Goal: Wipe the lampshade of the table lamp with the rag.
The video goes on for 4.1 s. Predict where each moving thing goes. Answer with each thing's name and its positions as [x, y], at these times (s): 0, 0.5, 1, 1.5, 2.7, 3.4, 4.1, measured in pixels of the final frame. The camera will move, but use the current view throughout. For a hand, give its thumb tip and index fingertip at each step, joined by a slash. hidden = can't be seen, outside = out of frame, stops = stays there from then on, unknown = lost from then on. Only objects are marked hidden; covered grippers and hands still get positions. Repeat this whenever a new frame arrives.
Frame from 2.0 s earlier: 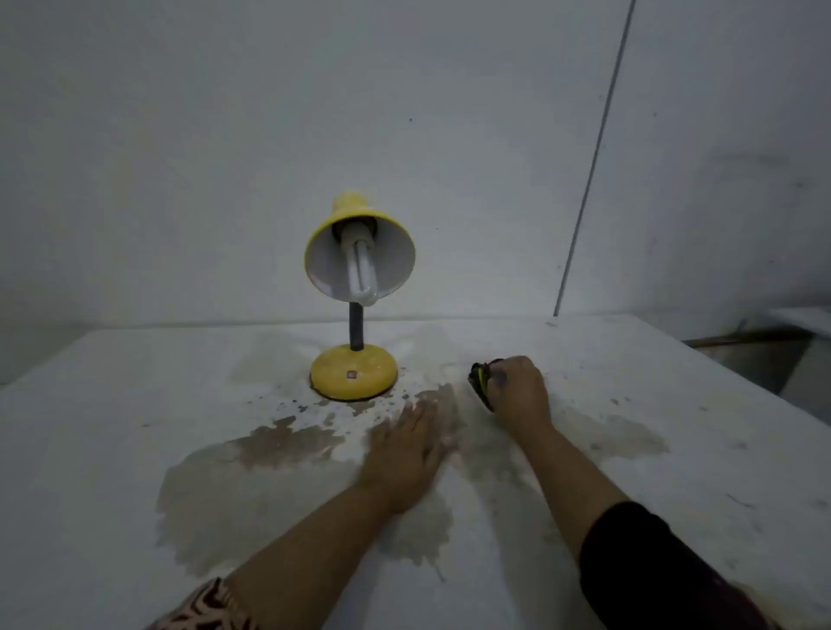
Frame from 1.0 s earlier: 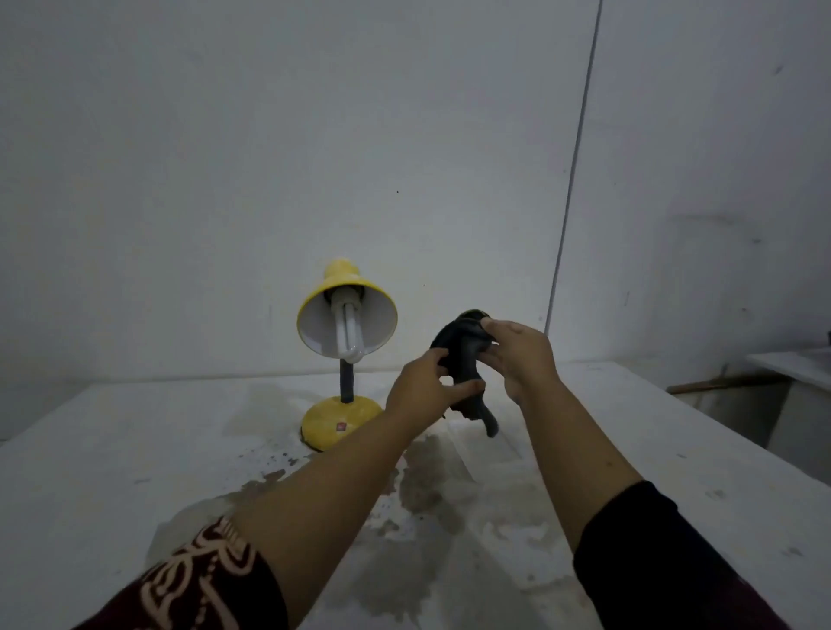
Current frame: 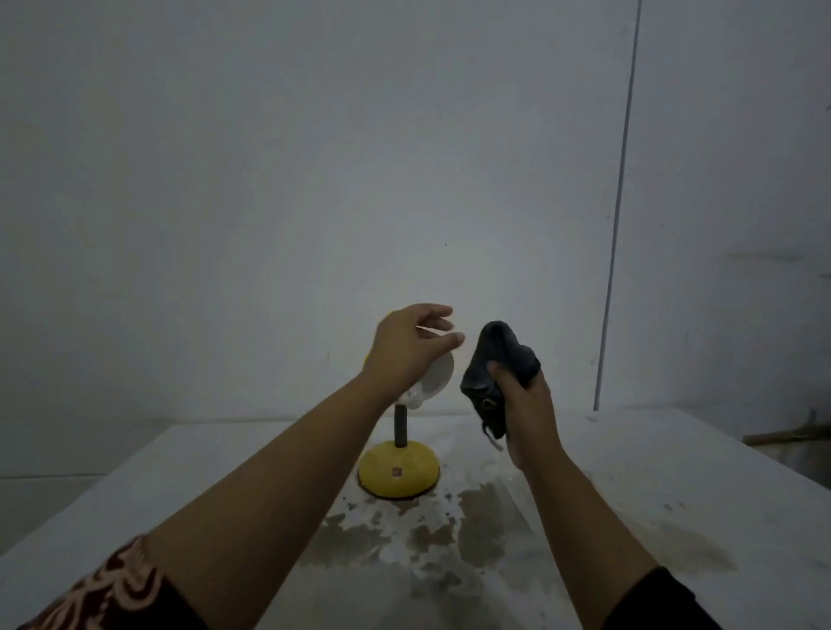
dark grey and yellow rag: [496, 370] [445, 329] [442, 347] [439, 351] [431, 357] [422, 350] [446, 334]
yellow table lamp: [408, 396] [402, 379] [405, 381] [399, 385] stops
left hand: [460, 330]/[451, 309] [414, 333]/[394, 331] [414, 345]/[398, 337] [398, 354]/[390, 339] [399, 365]/[389, 346] stops
right hand: [489, 366]/[497, 343] [437, 302]/[432, 303] [427, 324]/[417, 320] [418, 341]/[414, 329] [423, 346]/[416, 341] [409, 342]/[405, 334] [447, 310]/[442, 306]

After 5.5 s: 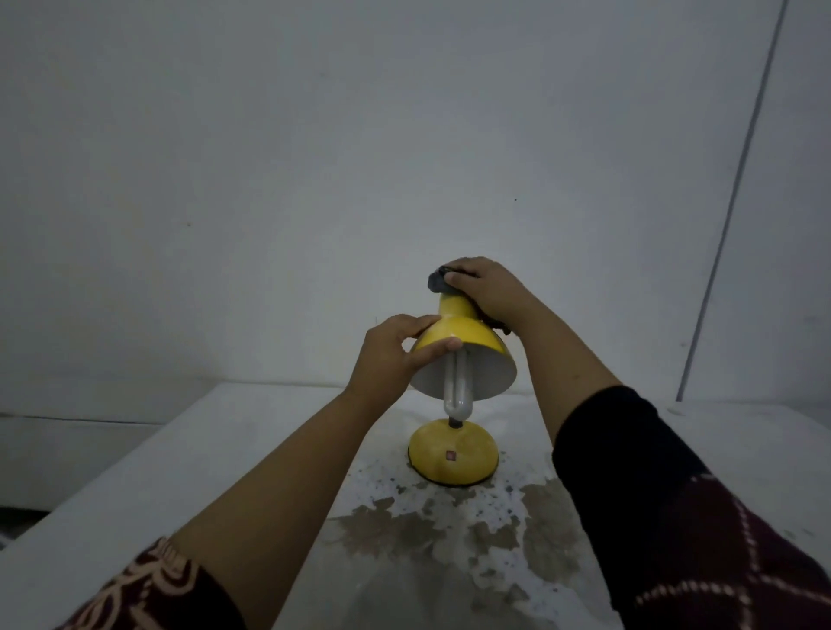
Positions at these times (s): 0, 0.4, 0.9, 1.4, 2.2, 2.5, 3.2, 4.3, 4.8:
dark grey and yellow rag: [457, 286] [477, 293] [510, 349] [515, 328] [492, 422] [543, 370] [509, 354] [455, 385] [442, 396]
yellow table lamp: [460, 366] [463, 365] [464, 371] [464, 368] [466, 369] [470, 372] [466, 370] [487, 404] [487, 404]
left hand: [456, 342]/[445, 316] [463, 343]/[449, 315] [461, 346]/[449, 321] [456, 339]/[449, 316] [457, 335]/[452, 314] [464, 339]/[456, 317] [468, 353]/[453, 325] [455, 321]/[470, 322] [451, 363]/[438, 305]
right hand: [450, 275]/[436, 275] [470, 268]/[438, 289] [496, 319]/[484, 336] [512, 312]/[511, 287] [503, 370]/[476, 386] [552, 345]/[547, 329] [508, 323]/[494, 319] [502, 337]/[485, 317] [444, 330]/[441, 333]

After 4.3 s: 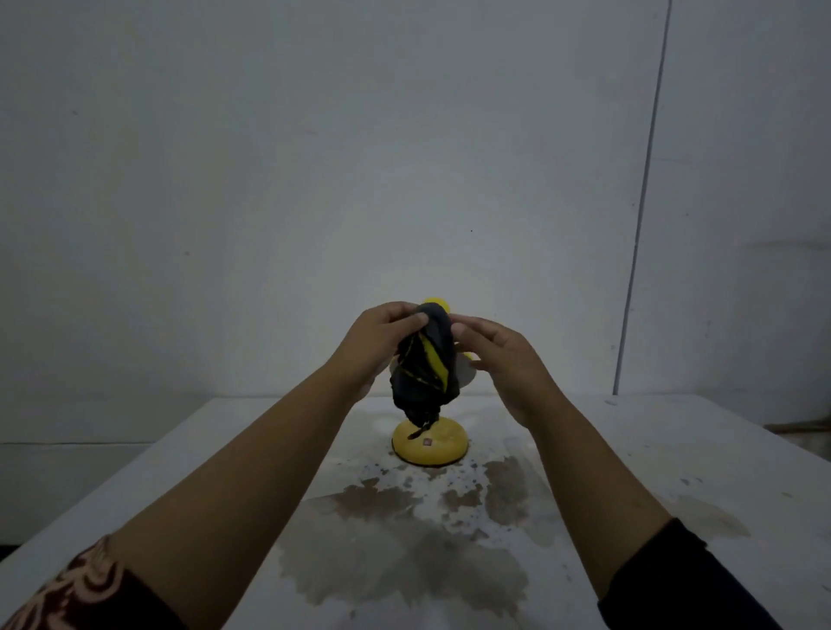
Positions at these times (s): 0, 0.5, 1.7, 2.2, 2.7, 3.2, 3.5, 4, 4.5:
dark grey and yellow rag: [425, 364] [415, 371] [413, 355] [407, 363] [408, 371] [411, 355] [403, 354] [407, 362] [410, 349]
yellow table lamp: [452, 374] [452, 374] [436, 362] stops
left hand: [423, 317]/[434, 319] [421, 346]/[411, 307] [426, 340]/[433, 325] [422, 353]/[426, 334] [420, 352]/[427, 339] [432, 324]/[442, 321] [421, 320]/[426, 328] [431, 322]/[439, 321] [440, 319]/[447, 315]
right hand: [456, 327]/[444, 316] [416, 324]/[414, 327] [444, 338]/[443, 327] [445, 341]/[444, 327] [445, 343]/[445, 328] stops

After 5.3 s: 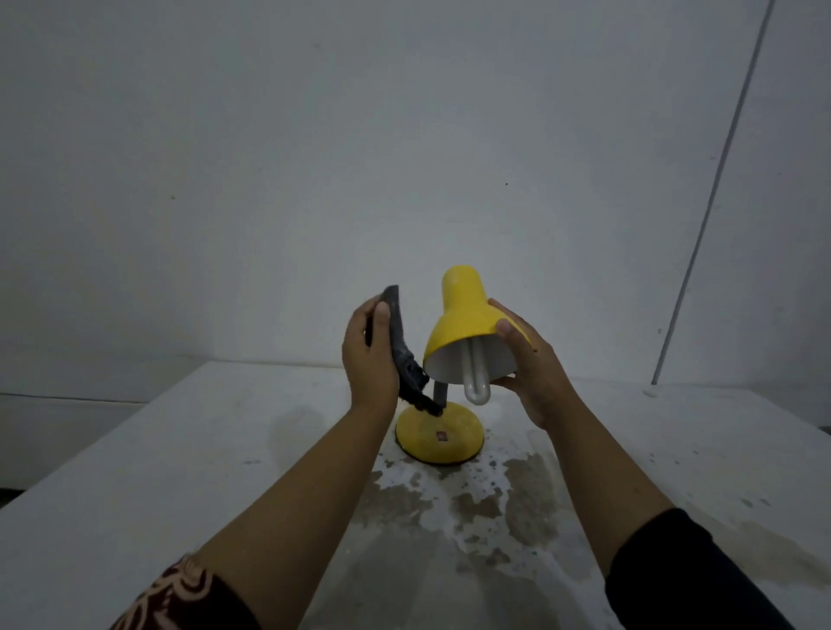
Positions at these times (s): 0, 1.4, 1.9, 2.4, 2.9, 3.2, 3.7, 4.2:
dark grey and yellow rag: [403, 351] [434, 310] [430, 293] [441, 296] [455, 306] [460, 291] [442, 292] [440, 331]
left hand: [383, 308]/[392, 299] [447, 271]/[450, 257] [429, 250]/[432, 248] [453, 259]/[457, 253] [486, 281]/[491, 276] [501, 263]/[496, 268] [451, 254]/[451, 272] [454, 285]/[433, 320]
right hand: [489, 317]/[484, 300] [493, 329]/[483, 302] [497, 327]/[485, 302] [494, 331]/[481, 326] [492, 327]/[488, 309] stops

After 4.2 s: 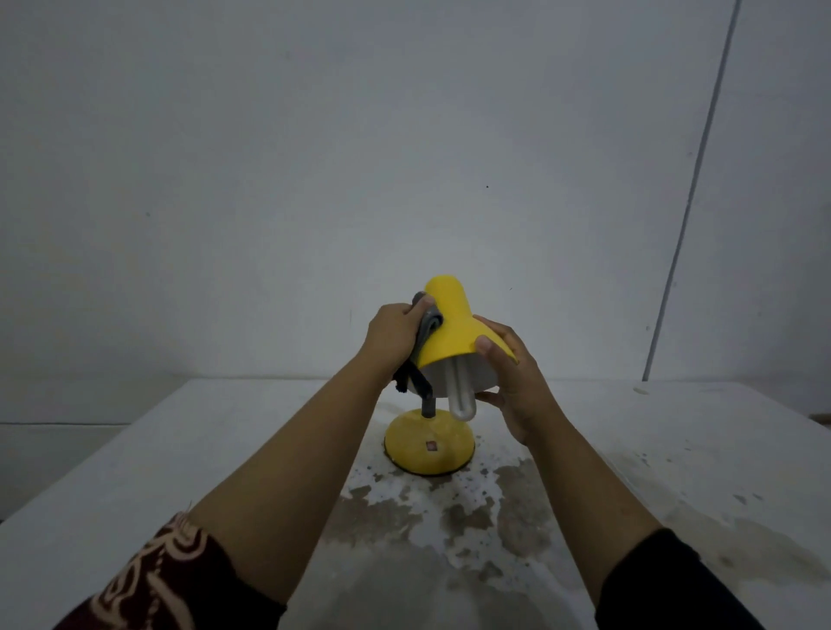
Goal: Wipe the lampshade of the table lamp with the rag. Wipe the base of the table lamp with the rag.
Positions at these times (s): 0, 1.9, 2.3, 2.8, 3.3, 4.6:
dark grey and yellow rag: [421, 340] [392, 453] [442, 460] [521, 338] [450, 333] [464, 419]
yellow table lamp: [453, 357] [429, 354] [430, 362] [431, 359] [411, 352] [409, 352]
left hand: [432, 293]/[413, 329] [376, 405]/[389, 435] [426, 403]/[429, 401] [427, 351]/[405, 304] [384, 342]/[384, 310] [425, 461]/[414, 428]
right hand: [471, 336]/[466, 315] [437, 332]/[463, 311] [466, 423]/[453, 401] [514, 314]/[528, 292] [440, 318]/[433, 308] [454, 421]/[461, 401]

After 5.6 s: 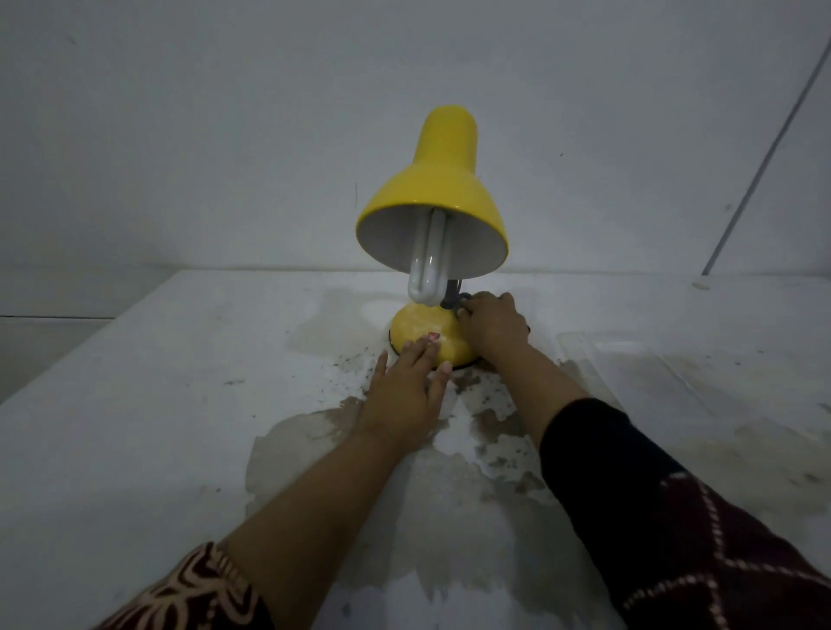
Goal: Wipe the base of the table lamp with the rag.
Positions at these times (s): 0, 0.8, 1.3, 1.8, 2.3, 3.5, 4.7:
dark grey and yellow rag: [460, 303] [468, 316] [461, 300] [488, 336] [467, 300] [490, 320] [472, 309]
right hand: [466, 305]/[471, 301] [461, 327]/[455, 319] [468, 299]/[461, 306] [491, 340]/[491, 342] [468, 305]/[466, 294] [492, 327]/[477, 309] [467, 313]/[464, 301]

